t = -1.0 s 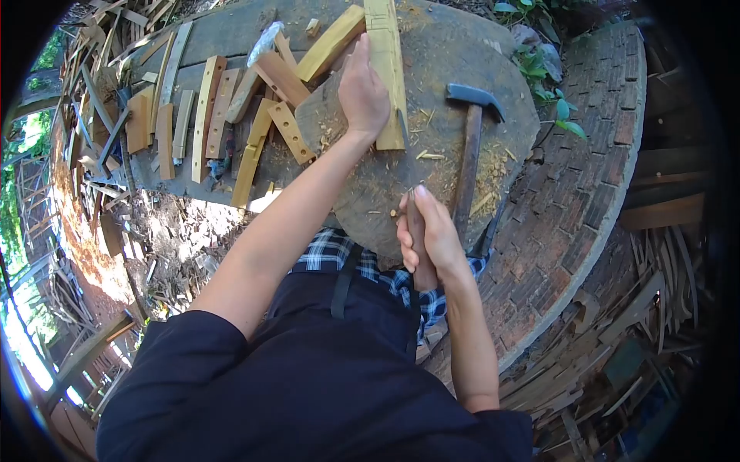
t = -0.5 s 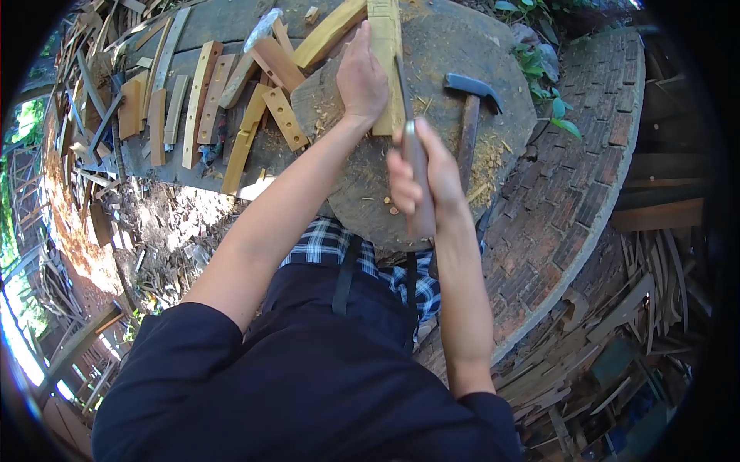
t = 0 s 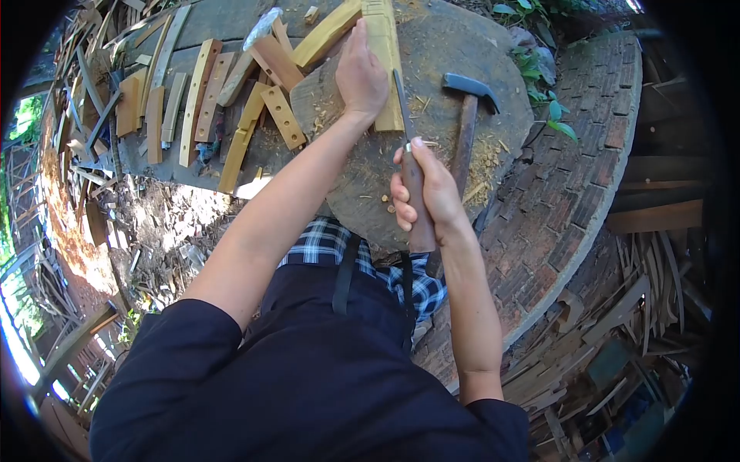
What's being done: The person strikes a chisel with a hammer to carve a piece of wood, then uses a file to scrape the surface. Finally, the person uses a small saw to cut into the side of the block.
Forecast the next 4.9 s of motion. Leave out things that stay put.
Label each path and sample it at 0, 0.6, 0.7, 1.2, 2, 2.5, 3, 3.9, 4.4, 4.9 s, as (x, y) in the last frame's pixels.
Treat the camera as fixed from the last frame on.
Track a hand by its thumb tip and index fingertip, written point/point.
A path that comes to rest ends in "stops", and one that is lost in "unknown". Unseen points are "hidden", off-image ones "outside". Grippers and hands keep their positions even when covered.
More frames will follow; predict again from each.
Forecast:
wooden-handled chisel: (408, 150) (425, 134) (428, 133) (422, 140) (415, 58) (406, 17) (409, 28) (425, 99) (425, 161) (424, 184)
long yellow wood block with pencil marks: (385, 58) (387, 54) (387, 52) (392, 68) (394, 66) stops
left hand: (368, 51)/(360, 21) (372, 52)/(360, 20) (373, 51)/(362, 19) (376, 71)/(367, 39) (384, 41)/(371, 12) (390, 39)/(370, 12) (389, 39)/(369, 11) (384, 33)/(371, 7) stops
right hand: (419, 140)/(397, 162) (419, 136)/(423, 155) (424, 133)/(436, 143) (419, 157)/(436, 127) (410, 85)/(420, 54) (402, 33)/(409, 11) (406, 51)/(414, 27) (427, 134)/(433, 103) (420, 200)/(432, 163) (416, 214)/(431, 177)

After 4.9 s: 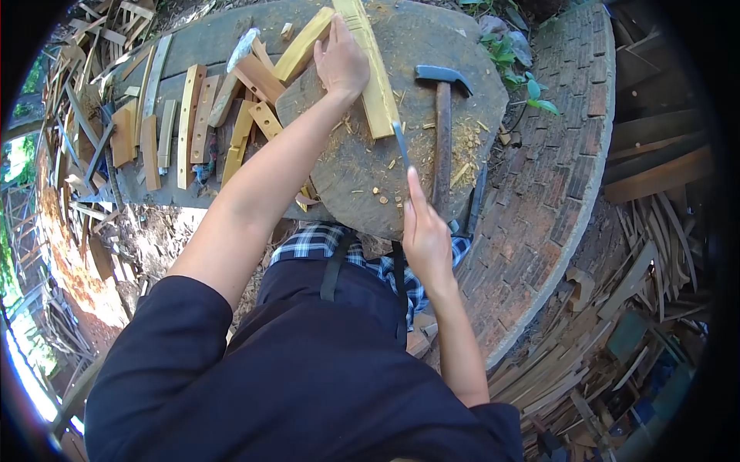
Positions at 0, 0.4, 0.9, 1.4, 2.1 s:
wooden-handled chisel: (409, 170) (406, 154) (409, 159) (396, 143) (398, 156)
right hand: (406, 199)/(415, 163) (406, 190)/(414, 152) (408, 183)/(415, 146) (393, 181)/(403, 141) (395, 192)/(405, 153)

